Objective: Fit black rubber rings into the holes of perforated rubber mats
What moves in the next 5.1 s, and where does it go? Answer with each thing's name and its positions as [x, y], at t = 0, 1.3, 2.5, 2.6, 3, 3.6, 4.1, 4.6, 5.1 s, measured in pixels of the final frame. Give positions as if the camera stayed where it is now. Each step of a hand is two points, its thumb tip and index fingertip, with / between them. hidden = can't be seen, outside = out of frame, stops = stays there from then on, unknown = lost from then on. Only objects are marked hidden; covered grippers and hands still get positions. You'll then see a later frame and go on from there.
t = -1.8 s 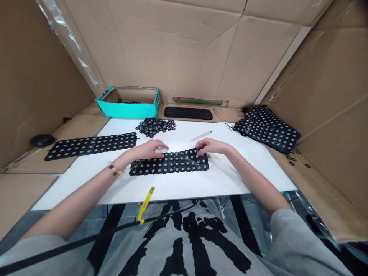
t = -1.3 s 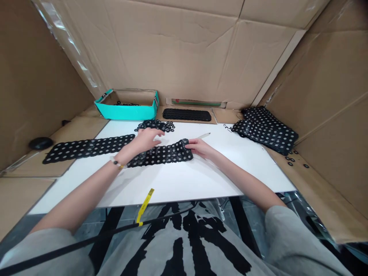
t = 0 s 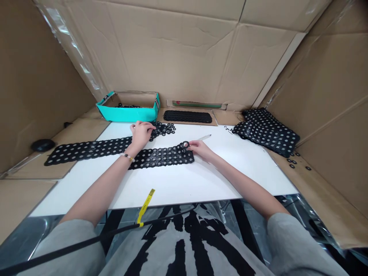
black perforated rubber mat: [162, 157] [160, 160] [161, 159] [161, 159] [165, 161] [167, 161] [167, 161] [171, 163] [173, 160]
left hand: [153, 127]/[156, 129] [160, 132]/[163, 134] [155, 129]/[157, 129] [154, 127]/[154, 128] [179, 153]/[179, 153] [179, 150]/[179, 150] [169, 140]/[170, 137] [183, 152]/[183, 154] [170, 139]/[172, 136]
right hand: [185, 149]/[185, 146] [185, 151]/[187, 154] [183, 153]/[186, 155] [183, 153]/[187, 155] [188, 154]/[185, 148] [181, 155]/[185, 157] [184, 154]/[183, 156] [187, 154]/[186, 157] [192, 154]/[185, 156]

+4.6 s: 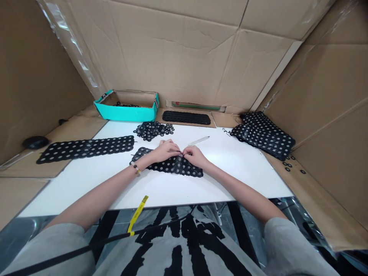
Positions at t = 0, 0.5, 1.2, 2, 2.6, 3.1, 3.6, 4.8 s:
black perforated rubber mat: [169, 164] [171, 161] [174, 164] [174, 162] [178, 164] [179, 163] [185, 163] [187, 167]
left hand: [181, 153]/[181, 156] [168, 140]/[171, 137] [183, 158]/[180, 154] [162, 133]/[163, 130] [180, 152]/[179, 155] [159, 132]/[161, 129] [180, 154]/[180, 150] [182, 159]/[180, 154]

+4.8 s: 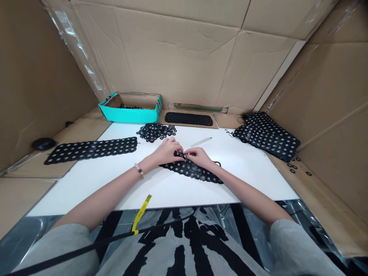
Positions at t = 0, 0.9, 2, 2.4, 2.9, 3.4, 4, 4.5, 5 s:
left hand: [185, 160]/[182, 155] [171, 140]/[172, 138] [152, 129]/[154, 125] [180, 149]/[182, 151] [180, 152]/[179, 153] [187, 154]/[184, 153] [168, 136]/[169, 137] [183, 155]/[181, 150] [160, 130]/[161, 131]
right hand: [186, 155]/[182, 156] [190, 157]/[185, 157] [193, 157]/[182, 154] [197, 154]/[186, 153] [188, 151]/[186, 155] [186, 152]/[188, 159] [184, 155]/[191, 160] [188, 153]/[187, 157] [189, 155]/[193, 157]

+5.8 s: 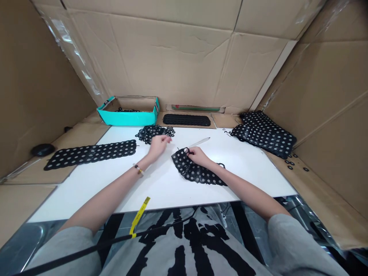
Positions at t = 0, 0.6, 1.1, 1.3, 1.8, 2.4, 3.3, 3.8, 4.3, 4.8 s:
left hand: [169, 137]/[170, 144] [178, 151]/[178, 148] [174, 142]/[176, 149] [153, 129]/[157, 129] [176, 147]/[176, 146] [164, 134]/[166, 137] [158, 135]/[158, 135] [180, 153]/[179, 150] [150, 130]/[152, 130] [182, 153]/[181, 152]

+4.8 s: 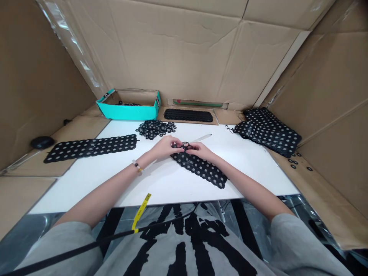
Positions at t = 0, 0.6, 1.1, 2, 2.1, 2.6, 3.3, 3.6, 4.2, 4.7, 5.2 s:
black perforated rubber mat: [197, 164] [194, 163] [196, 165] [192, 161] [190, 160] [191, 161] [188, 161] [188, 160] [188, 160] [190, 161] [186, 156]
left hand: [183, 149]/[182, 147] [164, 129]/[166, 132] [179, 145]/[178, 142] [177, 139]/[177, 141] [166, 131]/[168, 132] [174, 139]/[173, 136] [156, 127]/[157, 127] [170, 136]/[170, 132] [160, 126]/[163, 129] [185, 152]/[184, 147] [176, 136]/[177, 140]
right hand: [186, 152]/[183, 149] [185, 152]/[188, 154] [185, 151]/[187, 154] [186, 152]/[192, 155] [186, 153]/[193, 156] [185, 153]/[191, 155] [185, 156]/[192, 157] [185, 155]/[191, 157] stops

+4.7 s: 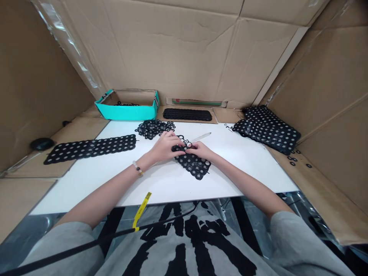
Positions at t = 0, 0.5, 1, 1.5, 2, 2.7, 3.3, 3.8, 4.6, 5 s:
black perforated rubber mat: [189, 160] [186, 155] [187, 156] [183, 153] [183, 154] [179, 148] stops
left hand: [184, 151]/[183, 146] [175, 136]/[176, 139] [183, 146]/[180, 141] [167, 131]/[170, 136] [151, 120]/[153, 119] [174, 135]/[173, 138] [151, 126]/[154, 124] [169, 137]/[170, 138] [179, 140]/[177, 141] [148, 122]/[148, 124]

